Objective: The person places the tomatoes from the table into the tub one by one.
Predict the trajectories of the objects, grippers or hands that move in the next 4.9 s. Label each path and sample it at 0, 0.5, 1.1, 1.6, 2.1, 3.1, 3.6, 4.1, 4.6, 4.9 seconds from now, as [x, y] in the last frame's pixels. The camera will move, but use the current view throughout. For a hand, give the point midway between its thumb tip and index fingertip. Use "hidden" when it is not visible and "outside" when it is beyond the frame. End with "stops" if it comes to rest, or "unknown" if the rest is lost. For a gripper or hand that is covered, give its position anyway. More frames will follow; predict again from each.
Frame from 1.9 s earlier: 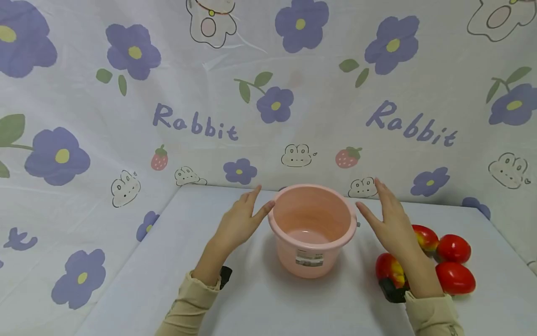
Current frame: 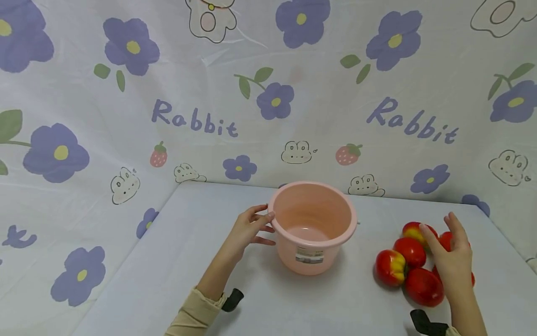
red tomato: [454, 275] [454, 275] [454, 275] [453, 275] [456, 271] [446, 240] [426, 224] [397, 205] [369, 190] [356, 183]
right hand: [427, 215] [452, 231] [454, 243] [450, 244] [455, 241] [442, 214] [423, 199] [396, 179] [368, 166] [355, 159]

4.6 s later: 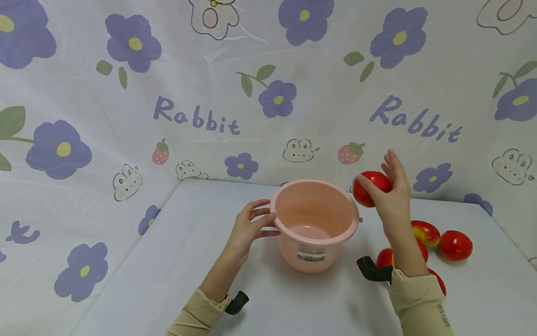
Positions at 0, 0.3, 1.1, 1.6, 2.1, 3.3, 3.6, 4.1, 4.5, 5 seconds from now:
red tomato: [372, 189] [359, 181] [329, 172] [313, 170] [299, 169] [324, 232] stops
right hand: [371, 164] [358, 158] [328, 148] [312, 146] [298, 146] [328, 156] [333, 163] [356, 178] [376, 190] [396, 206]

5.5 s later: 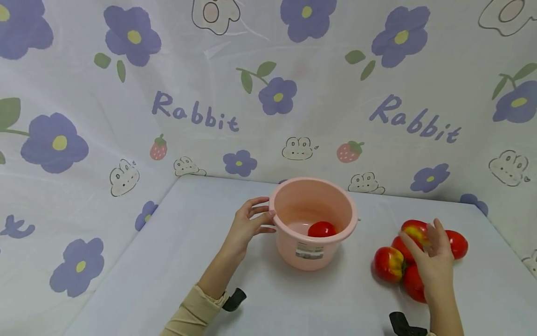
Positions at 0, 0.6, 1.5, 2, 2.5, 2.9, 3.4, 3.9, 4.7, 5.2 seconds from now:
red tomato with yellow top: [417, 283] [431, 285] [432, 288] [434, 284] [430, 262] [412, 230] [385, 203] [361, 187] [333, 175] [320, 171]
right hand: [412, 220] [436, 234] [438, 248] [441, 243] [439, 224] [417, 196] [389, 167] [364, 152] [334, 140] [323, 138]

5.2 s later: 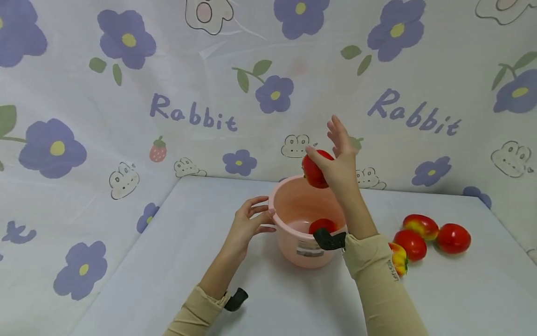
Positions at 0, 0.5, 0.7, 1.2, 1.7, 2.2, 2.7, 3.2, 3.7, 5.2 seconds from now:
red tomato with yellow top: [318, 168] [304, 170] [300, 170] [295, 172] [295, 199] [295, 227] stops
red tomato with yellow top: [398, 259] [398, 259] [398, 259] [398, 259] [398, 259] [398, 259] [398, 259] [398, 259] [398, 259] [387, 261]
right hand: [320, 135] [305, 138] [300, 138] [294, 140] [296, 138] [314, 142] [333, 152] [352, 165] [368, 181] [385, 210]

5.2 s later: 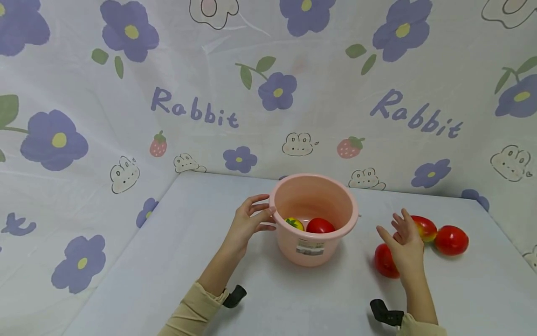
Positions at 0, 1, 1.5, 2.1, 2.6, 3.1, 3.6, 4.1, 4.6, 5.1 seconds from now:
red tomato with yellow top: [387, 260] [378, 255] [385, 259] [384, 258] [378, 255] [377, 249] [378, 238] [378, 221] [376, 197] [358, 182]
right hand: [385, 211] [373, 207] [381, 214] [382, 217] [378, 215] [379, 209] [380, 198] [379, 181] [378, 160] [363, 144]

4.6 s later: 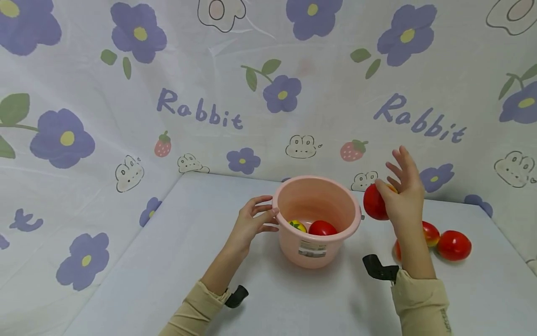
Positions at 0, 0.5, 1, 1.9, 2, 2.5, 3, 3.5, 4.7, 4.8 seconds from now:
red tomato with yellow top: [379, 201] [361, 185] [339, 177] [309, 198] [313, 210] [306, 216] stops
right hand: [382, 163] [367, 148] [347, 139] [320, 136] [322, 138] [343, 150] [369, 166] [390, 186] [415, 230] [414, 231]

